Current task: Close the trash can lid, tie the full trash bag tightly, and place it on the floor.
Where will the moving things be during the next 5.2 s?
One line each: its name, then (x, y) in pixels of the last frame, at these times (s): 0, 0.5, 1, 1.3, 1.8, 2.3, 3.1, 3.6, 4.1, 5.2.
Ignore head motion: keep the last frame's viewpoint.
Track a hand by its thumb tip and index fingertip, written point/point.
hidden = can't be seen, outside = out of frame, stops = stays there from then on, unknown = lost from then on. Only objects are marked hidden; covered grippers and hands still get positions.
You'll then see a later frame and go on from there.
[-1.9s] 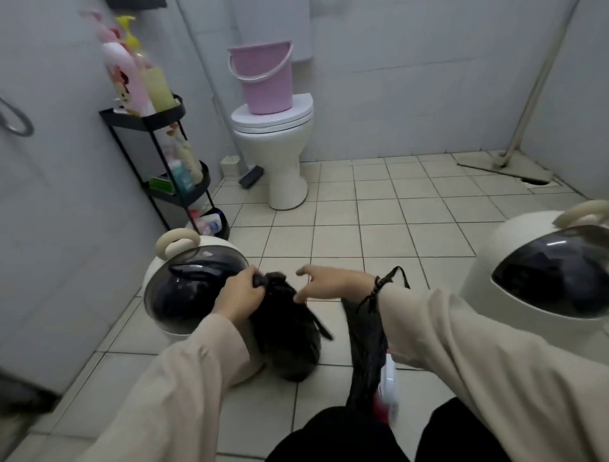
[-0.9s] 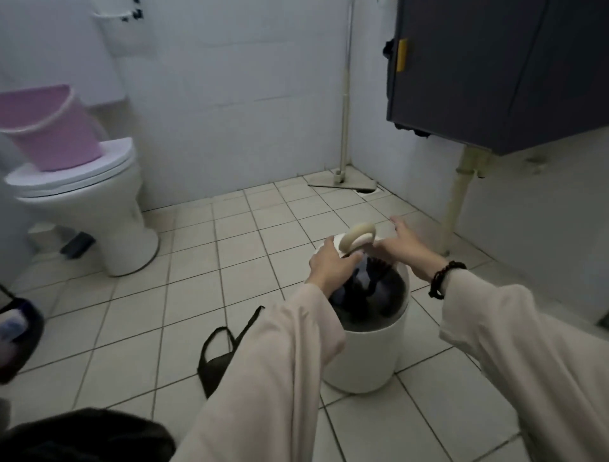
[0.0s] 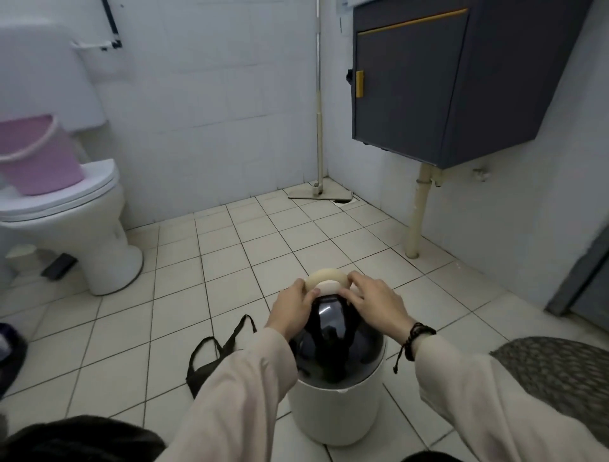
black trash bag with green waste: hidden (341, 341) (341, 341) (341, 341) (341, 341) (341, 341) (323, 340) (331, 342) (321, 359) (316, 330)
white domed trash can cover: (335, 360) (351, 271) outside (577, 366) (549, 415) (518, 388) stops
left hand: (317, 286)/(309, 296) (317, 129)/(306, 142) (534, 80)/(517, 99) (523, 245)/(506, 240) (510, 316)/(502, 302) (299, 280)/(294, 279) (267, 336)/(260, 338) (249, 215)/(248, 221) (186, 231)/(194, 231) (306, 246)/(308, 232)
right hand: (338, 285)/(346, 284) (354, 130)/(364, 142) (595, 74)/(603, 89) (562, 248)/(567, 251) (546, 319)/(562, 325) (378, 303)/(378, 298) (392, 331)/(390, 327) (424, 214)/(427, 203) (425, 226)/(429, 230) (345, 258)/(315, 218)

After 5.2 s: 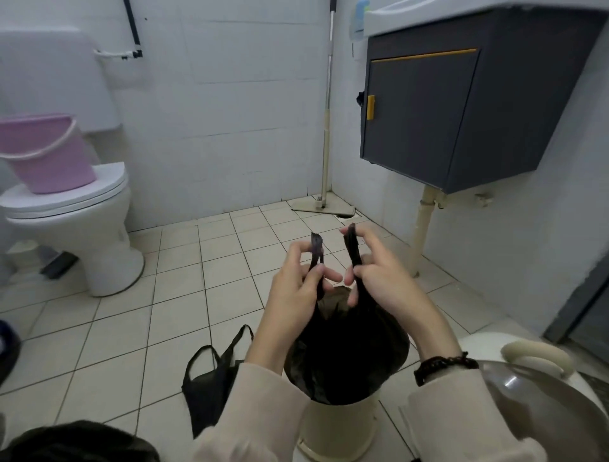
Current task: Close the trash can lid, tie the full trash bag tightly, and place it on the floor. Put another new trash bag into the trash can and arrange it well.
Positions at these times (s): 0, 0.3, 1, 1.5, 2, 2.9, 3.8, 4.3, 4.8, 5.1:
black trash bag with green waste: (344, 348) (345, 349) (343, 357) (339, 348) (341, 327) (326, 352) (252, 307) (91, 345) (112, 404) (85, 399)
new black trash bag: (211, 392) (211, 392) (211, 392) (211, 392) (211, 392) (211, 392) (211, 392) (211, 392) (211, 392) (190, 418)
left hand: (322, 263)/(326, 249) (341, 274)/(350, 274) (336, 277)/(345, 268) (322, 270)/(324, 265) (286, 260)/(285, 251) (279, 251)/(276, 236) (199, 243)/(190, 215) (68, 324)/(47, 308) (64, 389)/(31, 364) (207, 435)/(197, 423)
right hand: (359, 276)/(332, 237) (348, 289)/(314, 245) (326, 301)/(323, 316) (316, 301)/(326, 287) (397, 235)/(397, 237) (327, 294)/(327, 291) (201, 247)/(199, 227) (171, 340)/(170, 329) (212, 387)/(209, 384) (217, 403)/(216, 409)

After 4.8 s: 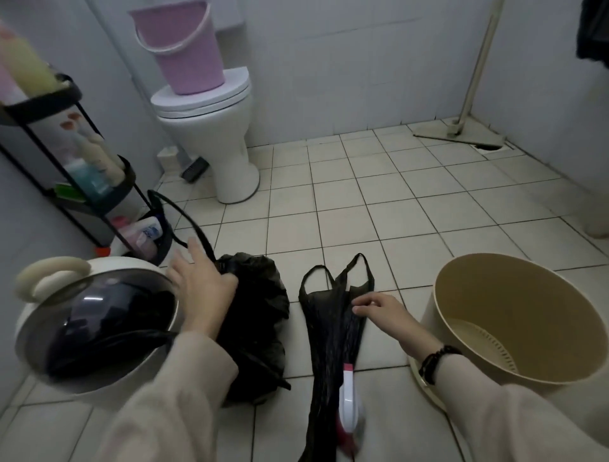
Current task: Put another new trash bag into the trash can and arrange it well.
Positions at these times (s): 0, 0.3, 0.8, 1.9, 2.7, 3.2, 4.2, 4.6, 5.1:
black trash bag with green waste: (252, 297) (228, 290) stops
new black trash bag: (331, 348) (334, 335) (342, 309) outside outside outside (542, 269) (508, 302) (519, 324)
left hand: (222, 274)/(195, 245) (340, 351)/(325, 336) (339, 269)/(343, 277) outside/(597, 196) outside outside (508, 266)/(514, 222) (438, 248)/(452, 274) (447, 376)/(448, 377)
right hand: (353, 309)/(349, 305) (355, 326)/(351, 330) (363, 278)/(350, 310) outside outside outside/(604, 241) (544, 274)/(542, 229) (576, 270)/(538, 282) (598, 402)/(595, 397)

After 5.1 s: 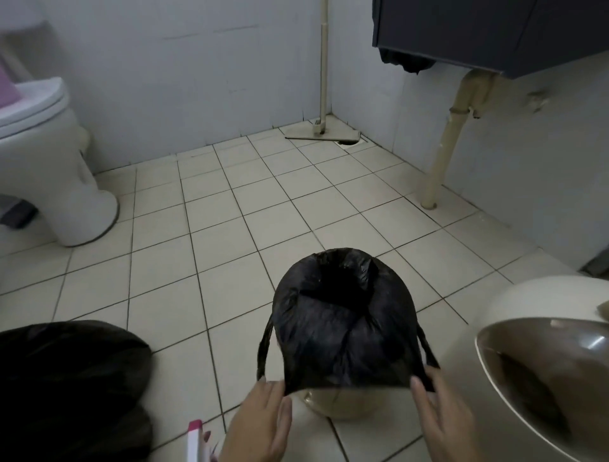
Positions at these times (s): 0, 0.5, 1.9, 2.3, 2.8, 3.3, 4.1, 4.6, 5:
new black trash bag: (344, 322) (345, 334) hidden hidden hidden (357, 366) (358, 367) (360, 377) (354, 365)
beige inner trash bucket: (343, 357) (343, 357) (343, 357) (343, 357) (343, 357) (343, 357) (343, 357) (359, 385) (354, 382)
left hand: (291, 397)/(298, 394) (270, 305)/(295, 309) unknown
right hand: (409, 374)/(409, 369) (417, 295)/(397, 294) unknown

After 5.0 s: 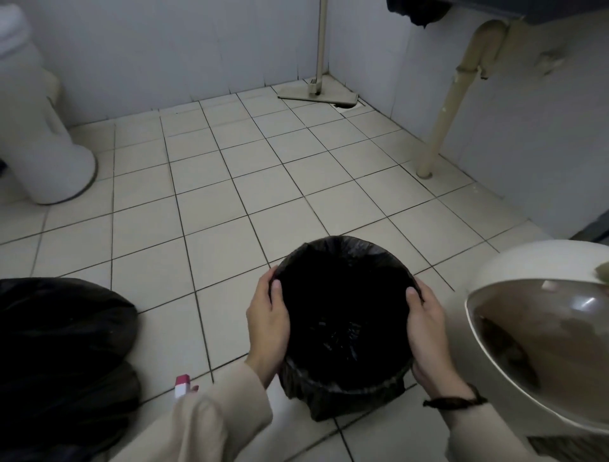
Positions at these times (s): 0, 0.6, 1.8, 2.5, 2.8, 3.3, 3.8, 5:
new black trash bag: (344, 324) (325, 274) stops
white domed trash can cover: (538, 338) (538, 338) (591, 364) outside (465, 114) (326, 262) (319, 289) (320, 288)
beige inner trash bucket: (344, 338) (336, 325) (336, 325) (336, 325) (336, 325) (336, 325) hidden hidden
left hand: (275, 279)/(277, 262) (259, 313)/(271, 327) outside unknown
right hand: (406, 289)/(400, 272) (397, 301)/(381, 314) outside unknown

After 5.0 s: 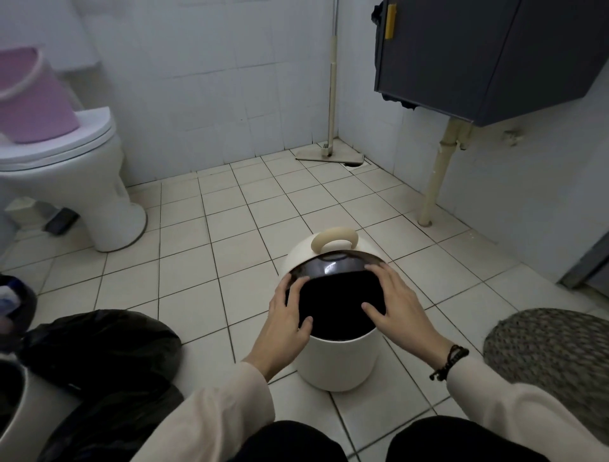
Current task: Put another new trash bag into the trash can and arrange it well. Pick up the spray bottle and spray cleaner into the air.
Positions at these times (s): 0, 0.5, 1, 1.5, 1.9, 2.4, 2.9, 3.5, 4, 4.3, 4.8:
small tied black trash bag: (105, 424) (105, 424) (105, 424) (105, 424) (105, 424) (91, 433) (159, 279) outside outside outside hidden
black trash bag with green waste: (103, 351) (103, 351) (103, 351) (103, 351) (53, 369) (73, 359) (199, 165) hidden hidden hidden hidden
white domed trash can cover: (336, 312) (342, 304) (390, 262) stops
left hand: (313, 315)/(308, 272) (312, 354)/(299, 296) (359, 296)/(350, 255) (220, 326)/(224, 314) outside/(80, 399) (54, 419)/(81, 397) (141, 155)/(160, 146) outside outside outside outside
right hand: (364, 303)/(367, 264) (377, 362)/(373, 327) (418, 314)/(417, 282) (223, 342)/(226, 321) (45, 396)/(72, 334) (51, 341)/(50, 336) (185, 95)/(169, 96) unknown

